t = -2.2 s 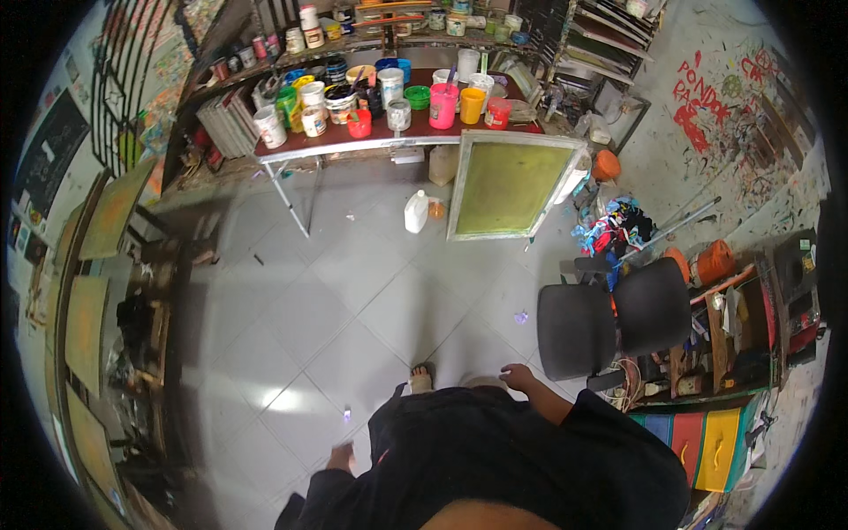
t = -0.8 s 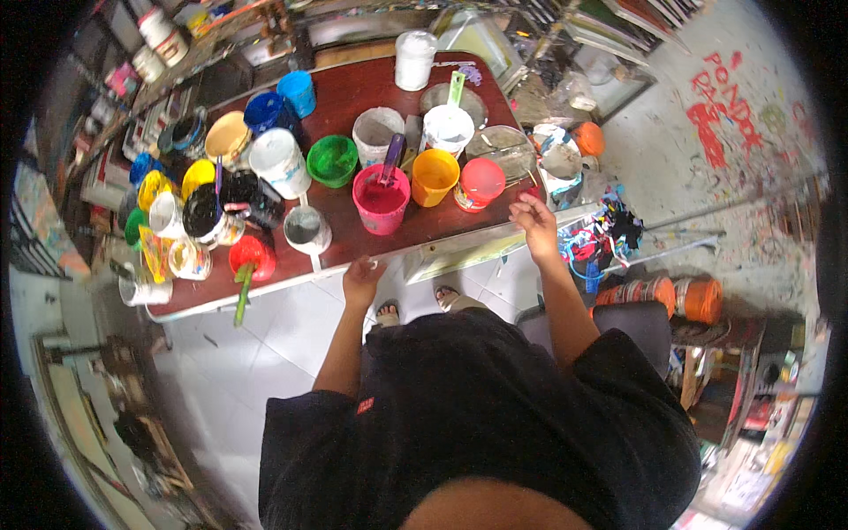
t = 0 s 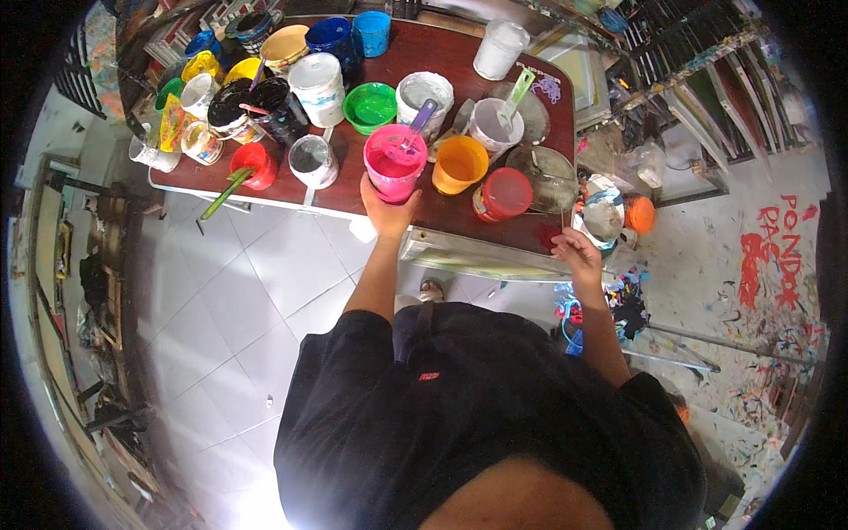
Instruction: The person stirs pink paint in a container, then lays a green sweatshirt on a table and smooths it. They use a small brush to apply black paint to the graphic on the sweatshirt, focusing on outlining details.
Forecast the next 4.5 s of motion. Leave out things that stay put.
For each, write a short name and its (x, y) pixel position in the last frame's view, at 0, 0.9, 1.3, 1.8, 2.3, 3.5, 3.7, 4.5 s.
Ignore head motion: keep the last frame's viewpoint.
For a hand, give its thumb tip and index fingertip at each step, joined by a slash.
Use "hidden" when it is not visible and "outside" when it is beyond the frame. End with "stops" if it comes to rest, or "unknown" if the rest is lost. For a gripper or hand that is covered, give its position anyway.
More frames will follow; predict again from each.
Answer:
pink paint container: (395, 163) (390, 172) (355, 204) (188, 423) (181, 509) (174, 500) (176, 511) (175, 528)
purple-handled paint spatula: (419, 123) (412, 137) (385, 171) outside hidden hidden hidden outside
left hand: (419, 194)/(367, 171) (412, 193)/(363, 172) (383, 218)/(326, 197) (222, 373)/(166, 408) (190, 471)/(172, 502) (186, 470)/(171, 488) (189, 477)/(173, 498) (181, 493)/(175, 525)
right hand: (561, 247)/(561, 231) (553, 251)/(550, 233) (469, 205)/(463, 160) (175, 467)/(159, 468) outside outside outside outside

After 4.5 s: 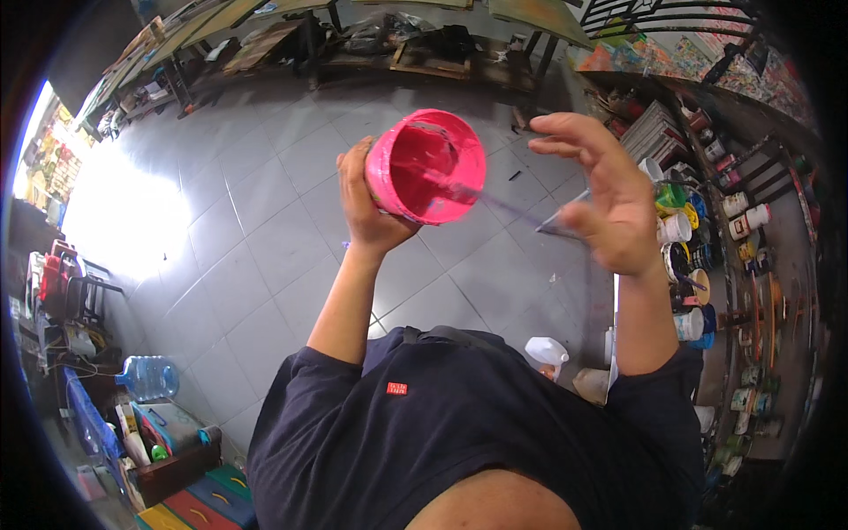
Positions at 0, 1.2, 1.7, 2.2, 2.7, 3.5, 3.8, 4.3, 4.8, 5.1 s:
pink paint container: (425, 167) (430, 183) (415, 186) (412, 187) (408, 175) (410, 185) (413, 187) (417, 183) (432, 173) (427, 180)
purple-handled paint spatula: (493, 201) (489, 165) (481, 194) (483, 235) (472, 246) (468, 240) (464, 233) (498, 217) (485, 164) (471, 159)
left hand: (436, 192)/(375, 144) (428, 202)/(378, 149) (417, 197)/(380, 157) (409, 190)/(392, 165) (405, 178)/(389, 157) (404, 184)/(385, 153) (413, 194)/(380, 153) (427, 210)/(375, 155) (450, 208)/(386, 150) (443, 216)/(380, 158)
right hand: (566, 187)/(552, 129) (553, 198)/(521, 154) (519, 205)/(508, 197) (501, 239)/(486, 241) (490, 252)/(470, 255) (494, 255)/(471, 257) (496, 255)/(472, 249) (550, 243)/(537, 232) (595, 177)/(554, 140) (591, 185)/(541, 138)

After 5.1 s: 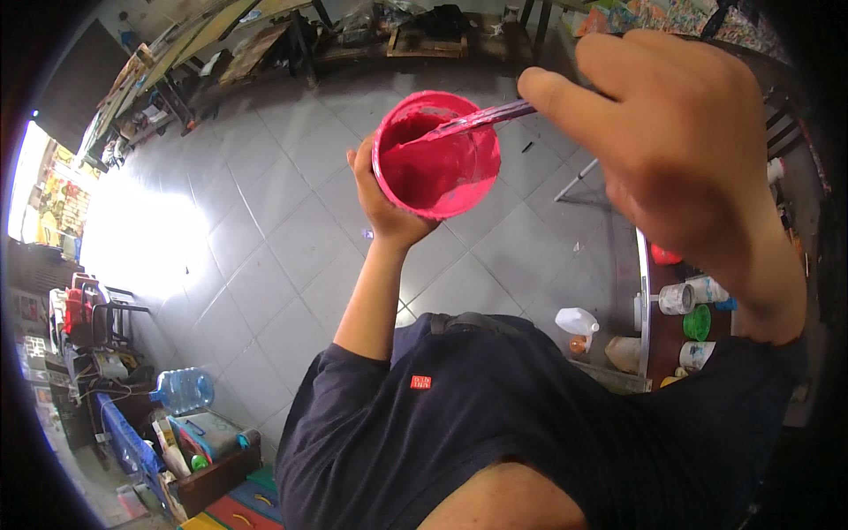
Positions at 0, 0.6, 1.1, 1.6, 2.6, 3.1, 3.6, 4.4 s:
pink paint container: (435, 155) (433, 170) (357, 208) (389, 233) (609, 193) (642, 185) (626, 175) (632, 166)
purple-handled paint spatula: (470, 122) (468, 169) (369, 220) (452, 266) (655, 240) (643, 269) (667, 237) (716, 192)
left hand: (456, 190)/(384, 140) (445, 190)/(370, 150) (381, 219)/(287, 207) (409, 240)/(300, 241) (602, 190)/(606, 156) (638, 182)/(647, 164) (621, 191)/(623, 132) (632, 207)/(622, 130)
right hand: (600, 135)/(540, 91) (574, 189)/(517, 150) (448, 187)/(412, 188) (562, 206)/(506, 210) (692, 257)/(674, 257) (663, 286)/(653, 281) (704, 273)/(693, 266) (777, 250)/(777, 219)

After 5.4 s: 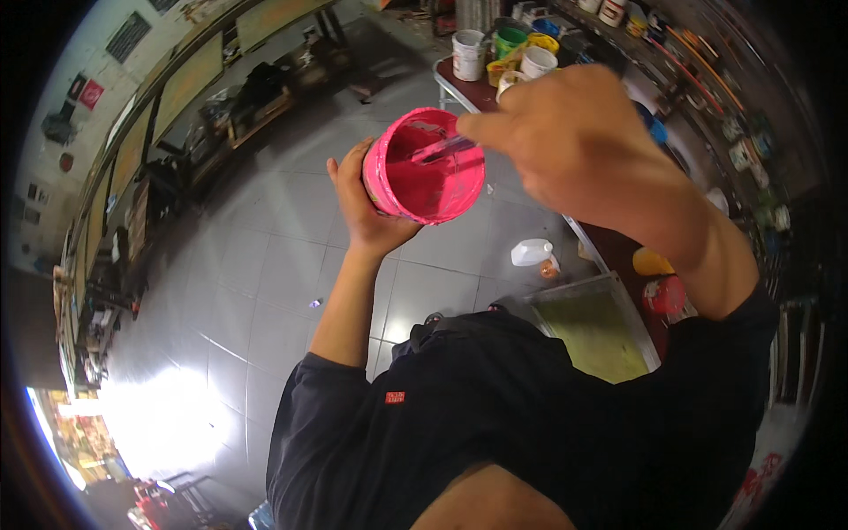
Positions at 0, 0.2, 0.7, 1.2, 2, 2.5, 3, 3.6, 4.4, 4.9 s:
pink paint container: (424, 166) (451, 167) (452, 154) (438, 150) (568, 223) (625, 213) stops
purple-handled paint spatula: (445, 147) (488, 120) (533, 143) (512, 169) (624, 225) (665, 206) stops
left hand: (437, 199)/(370, 146) (455, 205)/(405, 142) (459, 174)/(423, 121) (444, 164)/(405, 119) (552, 256)/(549, 220) (619, 242)/(605, 207) (595, 257)/(579, 222) (349, 235)/(349, 234) (356, 146)/(353, 153) (406, 88)/(403, 92)
right hand: (525, 135)/(479, 115) (579, 115)/(532, 95) (611, 176)/(589, 143) (576, 193)/(567, 186) (661, 282)/(665, 257) (672, 338)/(681, 323) (652, 312)/(655, 300) (516, 178)/(514, 167) (498, 110)/(496, 117) (520, 96)/(519, 101)

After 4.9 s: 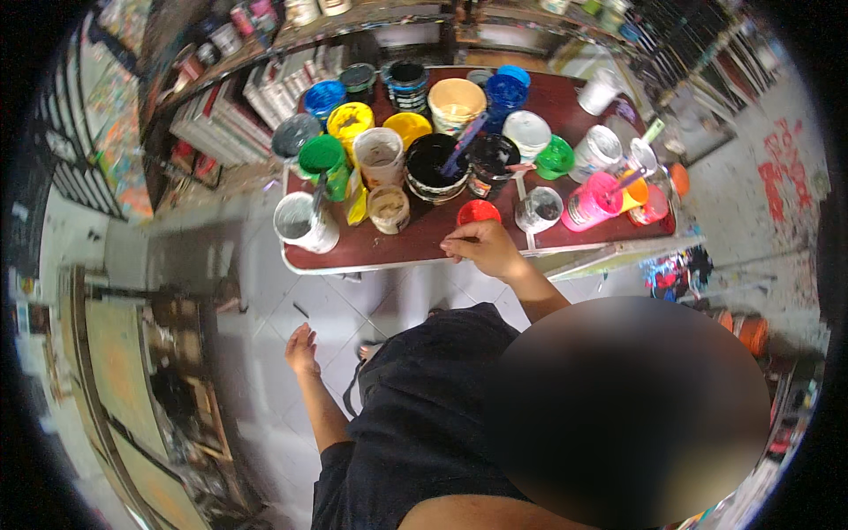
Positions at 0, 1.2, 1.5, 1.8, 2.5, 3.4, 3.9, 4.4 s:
left hand: (306, 323)/(307, 324) (487, 409)/(482, 405) (502, 424)/(497, 415) (498, 386)/(507, 379) outside outside outside outside
right hand: (443, 245)/(442, 245) outside outside outside outside outside outside unknown

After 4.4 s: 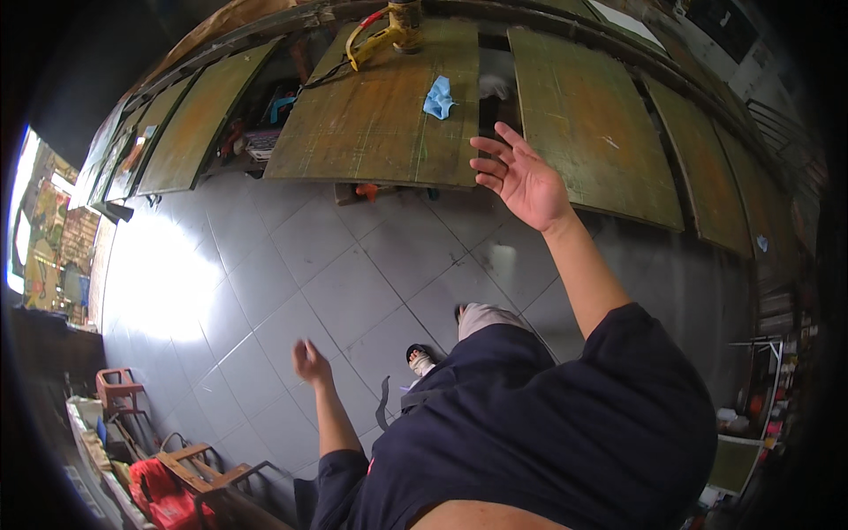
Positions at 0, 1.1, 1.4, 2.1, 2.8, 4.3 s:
light blue rag: (439, 98) (423, 26) (384, 37) (375, 17) (389, 24) (408, 116)
left hand: (306, 340)/(301, 340) (429, 31)/(420, 11) (387, 40)/(380, 31) (378, 18)/(377, 12) (390, 28)/(387, 19) (307, 168)/(304, 165)
right hand: (518, 148)/(497, 124) (483, 15)/outside (446, 42)/outside (452, 22)/outside (442, 20)/outside (410, 83)/(406, 72)

